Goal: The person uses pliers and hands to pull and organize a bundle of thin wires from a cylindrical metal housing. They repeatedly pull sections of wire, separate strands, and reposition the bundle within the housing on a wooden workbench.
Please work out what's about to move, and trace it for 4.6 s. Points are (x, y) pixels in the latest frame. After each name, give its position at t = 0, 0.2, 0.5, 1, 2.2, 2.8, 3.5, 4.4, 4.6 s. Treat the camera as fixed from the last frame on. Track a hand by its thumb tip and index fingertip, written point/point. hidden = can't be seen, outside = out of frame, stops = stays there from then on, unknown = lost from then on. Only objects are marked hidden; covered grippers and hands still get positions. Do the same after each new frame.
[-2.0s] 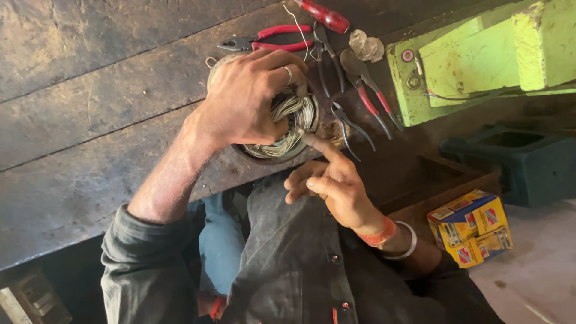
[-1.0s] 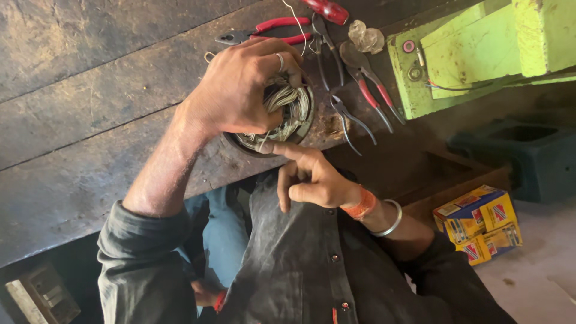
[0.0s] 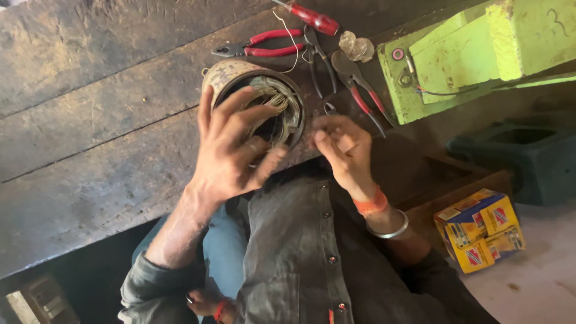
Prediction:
cylindrical metal motor housing with wire windings: (255, 105) (258, 105) (261, 106) (261, 106) (262, 113) (260, 112) (256, 105) (247, 121) (259, 136)
bundle of thin white wire strands: (277, 106) (273, 106) (276, 107) (271, 111) (268, 142) (267, 146) (280, 125) (313, 30) (232, 49)
left hand: (283, 150)/(262, 147) (282, 144)/(256, 140) (266, 124)/(263, 87) (266, 125)/(256, 106) (284, 170)/(261, 129) (283, 164)/(265, 132) (290, 127)/(264, 117) (273, 116)/(268, 78) (245, 64)/(248, 28)
right hand: (316, 137)/(315, 125) (299, 132)/(319, 98) (279, 120)/(286, 80) (286, 125)/(318, 79) (276, 140)/(270, 131) (276, 155)/(274, 141) (282, 186)/(294, 172) (345, 74)/(335, 64) (261, 80)/(245, 60)

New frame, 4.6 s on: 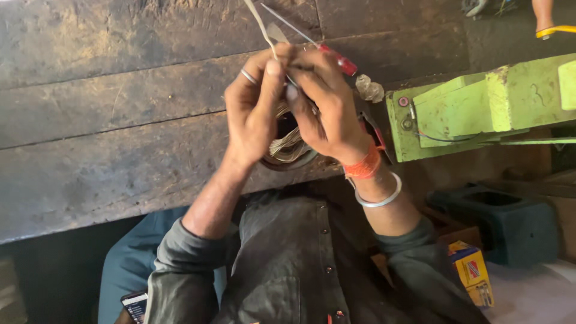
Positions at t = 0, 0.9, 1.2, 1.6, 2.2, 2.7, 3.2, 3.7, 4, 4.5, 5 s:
cylindrical metal motor housing with wire windings: (284, 133) (285, 122) (283, 117) (284, 115) (285, 115) (285, 113) (277, 110) (285, 114) (281, 119) stops
bundle of thin white wire strands: (277, 59) (292, 136) (293, 135) (297, 134) (308, 122) (301, 126) (318, 132) (318, 147) (289, 134) (262, 45) (264, 71)
left hand: (286, 71)/(292, 46) (279, 72)/(273, 55) (283, 74)/(286, 64) (296, 81)/(299, 68) (310, 132)/(318, 96) (314, 102)/(315, 88) (306, 102)/(306, 90) (291, 91)/(298, 76) (246, 63)/(252, 40) (281, 87)/(258, 33) (293, 111)/(283, 44)
right hand: (295, 87)/(286, 68) (302, 152)/(297, 140) (300, 156)/(299, 151) (300, 149)/(299, 145) (300, 155)/(297, 146) (280, 152)/(297, 144) (402, 162)/(424, 182) (535, 134)/(536, 144) outside/(567, 67) (296, 58)/(289, 51) (303, 93)/(295, 82)

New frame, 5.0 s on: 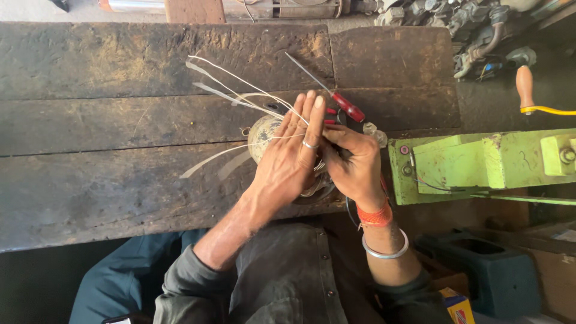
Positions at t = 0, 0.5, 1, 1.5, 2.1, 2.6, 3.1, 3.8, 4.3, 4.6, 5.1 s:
bundle of thin white wire strands: (292, 115) (272, 90) (279, 47) (325, 92) (333, 94) (339, 95) (334, 102) (309, 121) (319, 113) (288, 136) (308, 126)
left hand: (311, 152)/(315, 98) (275, 97)/(256, 59) (263, 64)/(292, 84) (323, 113)/(327, 108) (327, 129)/(326, 135) (329, 135)/(335, 114) (317, 121)/(315, 141) (294, 20)/(296, 25) (260, 79)/(227, 47) outside (260, 105)/(223, 67)
right hand: (322, 138)/(318, 129) (308, 147)/(309, 142) (294, 149)/(297, 127) (379, 78)/(395, 54) (371, 84)/(380, 52) (382, 78)/(393, 44) (378, 90)/(389, 53) (356, 114)/(339, 114) (358, 119)/(344, 124) (352, 135)/(339, 140) (344, 98)/(333, 100)

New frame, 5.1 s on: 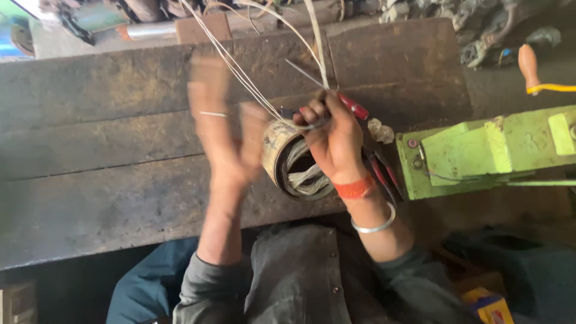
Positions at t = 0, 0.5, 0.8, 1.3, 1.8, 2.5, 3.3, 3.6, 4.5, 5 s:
cylindrical metal motor housing with wire windings: (297, 159) (297, 159) (297, 159) (291, 155) (292, 154) (289, 139) (284, 117) (293, 121) (292, 134) (296, 155)
bundle of thin white wire strands: (301, 121) (293, 107) (290, 109) (297, 114) (294, 117) (287, 115) (303, 114) (308, 120) (298, 122) (289, 123)
left hand: (248, 105)/(209, 72) (310, 119)/(306, 107) (302, 111)/(302, 111) (308, 112)/(302, 100) (309, 102)/(298, 108) (323, 110)/(303, 119) (325, 114)/(306, 128) (332, 122)/(308, 126) (328, 141)/(309, 126) (320, 132)/(302, 121)
right hand: (334, 91)/(323, 94) (315, 85)/(304, 90) (328, 117)/(326, 116) (311, 188)/(305, 177) (307, 192)/(303, 181) (299, 185)/(326, 197) (324, 181)/(353, 191) (314, 184)/(338, 194) (323, 205)/(355, 216) (422, 228)/(436, 234)

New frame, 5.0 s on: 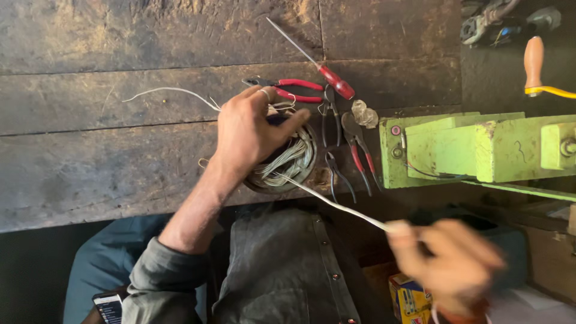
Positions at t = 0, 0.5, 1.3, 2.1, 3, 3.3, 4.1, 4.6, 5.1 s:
cylindrical metal motor housing with wire windings: (275, 148) (272, 154) (277, 148) (277, 152) (275, 145) (277, 147) (270, 170) stops
bundle of thin white wire strands: (270, 103) (265, 112) (264, 115) (272, 111) (272, 103) (274, 104) (269, 89) (305, 129) (205, 90)
left hand: (305, 116)/(285, 101) (288, 149)/(279, 105) (286, 158)/(281, 111) (300, 101)/(283, 104) (290, 93)/(276, 97) (289, 92)/(275, 100) (256, 110)/(280, 106) (288, 146)/(313, 144) (190, 102)/(214, 107)
right hand: (405, 228)/(418, 236) (348, 180)/(353, 170) (299, 163)/(299, 161) (281, 179)/(295, 177) (345, 230)/(343, 204) (322, 234)/(348, 223) (410, 208)/(431, 215) (296, 169)/(308, 166) (314, 168)/(319, 160)

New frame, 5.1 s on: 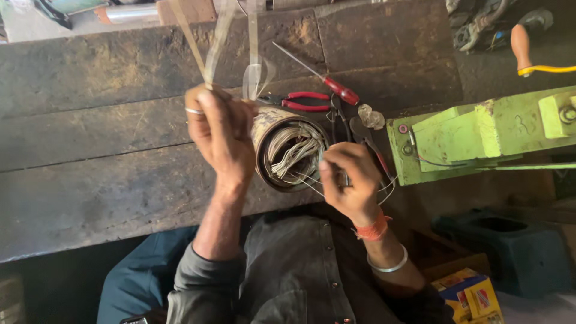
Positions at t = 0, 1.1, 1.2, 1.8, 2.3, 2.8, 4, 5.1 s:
bundle of thin white wire strands: (220, 90) (283, 101) (284, 98) (287, 100) (281, 98) (270, 92) (244, 52) (266, 78)
left hand: (208, 101)/(229, 105) (307, 145)/(294, 97) (309, 153)/(296, 98) (314, 128)/(290, 101) (321, 118)/(284, 107) (287, 96)/(272, 95) (246, 65)/(254, 76) (277, 85)/(277, 91)
right hand: (322, 158)/(325, 149) (318, 165)/(316, 161) (319, 166)/(315, 161) (308, 178)/(299, 163) (294, 173)/(318, 176) (444, 214)/(451, 223) (306, 173)/(306, 158) (517, 200)/(498, 208)

